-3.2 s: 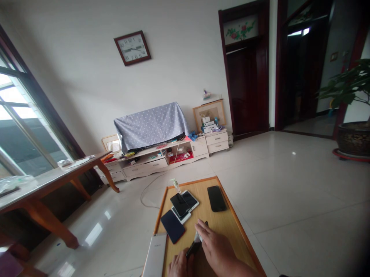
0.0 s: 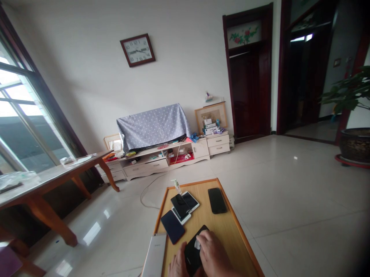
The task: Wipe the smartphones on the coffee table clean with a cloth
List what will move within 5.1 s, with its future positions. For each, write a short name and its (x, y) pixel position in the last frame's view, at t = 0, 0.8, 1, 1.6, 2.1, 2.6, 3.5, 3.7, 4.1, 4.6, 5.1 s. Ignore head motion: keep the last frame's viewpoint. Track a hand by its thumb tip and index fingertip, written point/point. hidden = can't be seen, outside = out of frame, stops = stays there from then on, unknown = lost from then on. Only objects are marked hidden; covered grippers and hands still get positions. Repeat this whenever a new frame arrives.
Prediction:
small white cloth: (198, 244) (193, 259) (201, 241) (199, 242) (194, 248) (197, 245) (195, 260) (197, 260) (201, 259) (208, 245) (211, 247)
right hand: (206, 248)/(197, 243) (195, 270)/(191, 252) (199, 251)/(196, 238) (197, 247)/(194, 238) (195, 254)/(190, 243) (196, 252)/(194, 239) (195, 272)/(193, 252) (198, 276)/(190, 267) (198, 266)/(196, 254) (205, 251)/(201, 254) (206, 251)/(205, 245)

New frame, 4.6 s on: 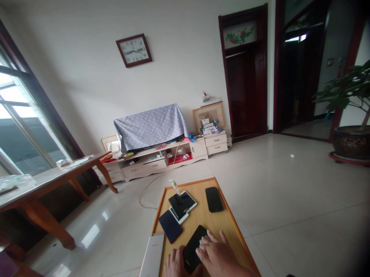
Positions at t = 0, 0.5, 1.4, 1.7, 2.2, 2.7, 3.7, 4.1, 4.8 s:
small white cloth: (202, 242) (206, 244) (196, 245) (189, 259) (189, 253) hidden hidden (195, 240) hidden
left hand: (195, 267)/(184, 247) (195, 267)/(185, 248) (192, 265)/(183, 248) (184, 266)/(183, 248) (187, 263)/(183, 249) (184, 263)/(184, 248) (184, 262)/(184, 249) (193, 265)/(184, 247) (184, 269)/(183, 248)
right hand: (199, 249)/(196, 251) (201, 249)/(201, 243) (195, 247)/(192, 240) (186, 266)/(186, 253) (189, 260)/(185, 246) (187, 262)/(181, 249) (187, 262)/(183, 247) (196, 244)/(192, 234) (191, 272)/(188, 259)

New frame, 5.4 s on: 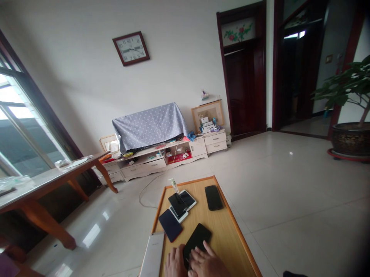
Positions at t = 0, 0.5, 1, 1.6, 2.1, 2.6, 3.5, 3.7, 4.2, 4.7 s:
small white cloth: hidden hidden (208, 240) (203, 235) (198, 231) hidden hidden (199, 231) (204, 232) (204, 235)
left hand: (182, 265)/(183, 247) (185, 265)/(183, 247) (195, 264)/(184, 247) (195, 264)/(184, 247) (196, 264)/(184, 247) (186, 264)/(184, 247) (184, 266)/(183, 247) (194, 264)/(183, 247) stops
right hand: (191, 273)/(187, 263) (192, 269)/(189, 261) (208, 247)/(204, 243) (202, 246)/(198, 240) (199, 244)/(193, 237) (189, 257)/(180, 255) (190, 268)/(184, 257) (198, 246)/(193, 238) (200, 247)/(195, 240) (202, 257)/(195, 249)

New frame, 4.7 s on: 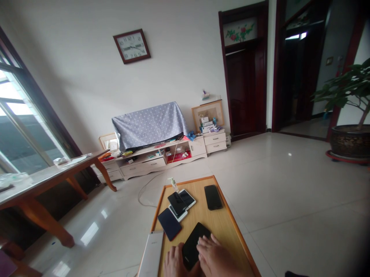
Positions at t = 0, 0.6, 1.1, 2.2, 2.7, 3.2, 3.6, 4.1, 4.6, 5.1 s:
small white cloth: (203, 234) (203, 237) hidden hidden hidden (203, 235) (203, 233) (203, 235) (202, 237) (203, 242)
left hand: (194, 262)/(183, 245) (195, 262)/(183, 245) (188, 263)/(182, 244) (183, 261)/(183, 245) (185, 261)/(183, 245) (193, 263)/(183, 245) stops
right hand: (201, 256)/(194, 248) (203, 252)/(195, 245) (193, 256)/(186, 250) (187, 261)/(177, 253) (190, 263)/(183, 250) (199, 253)/(194, 242) (205, 247)/(197, 239) (207, 259)/(194, 250) (204, 256)/(194, 249) (206, 241)/(200, 242)

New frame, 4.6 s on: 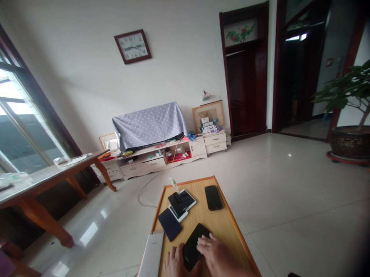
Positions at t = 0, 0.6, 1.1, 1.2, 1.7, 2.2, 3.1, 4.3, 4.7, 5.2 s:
small white cloth: (203, 238) (203, 242) (196, 245) (194, 246) (195, 254) (200, 250) (203, 238) (193, 243) (189, 241) (190, 236)
right hand: (205, 256)/(195, 250) (207, 242)/(201, 243) (189, 269)/(188, 254) (191, 260)/(191, 245) (187, 274)/(183, 272) (195, 266)/(193, 257) (200, 247)/(199, 237) (190, 252)/(187, 242) (191, 246)/(185, 241) (190, 249)/(184, 242)

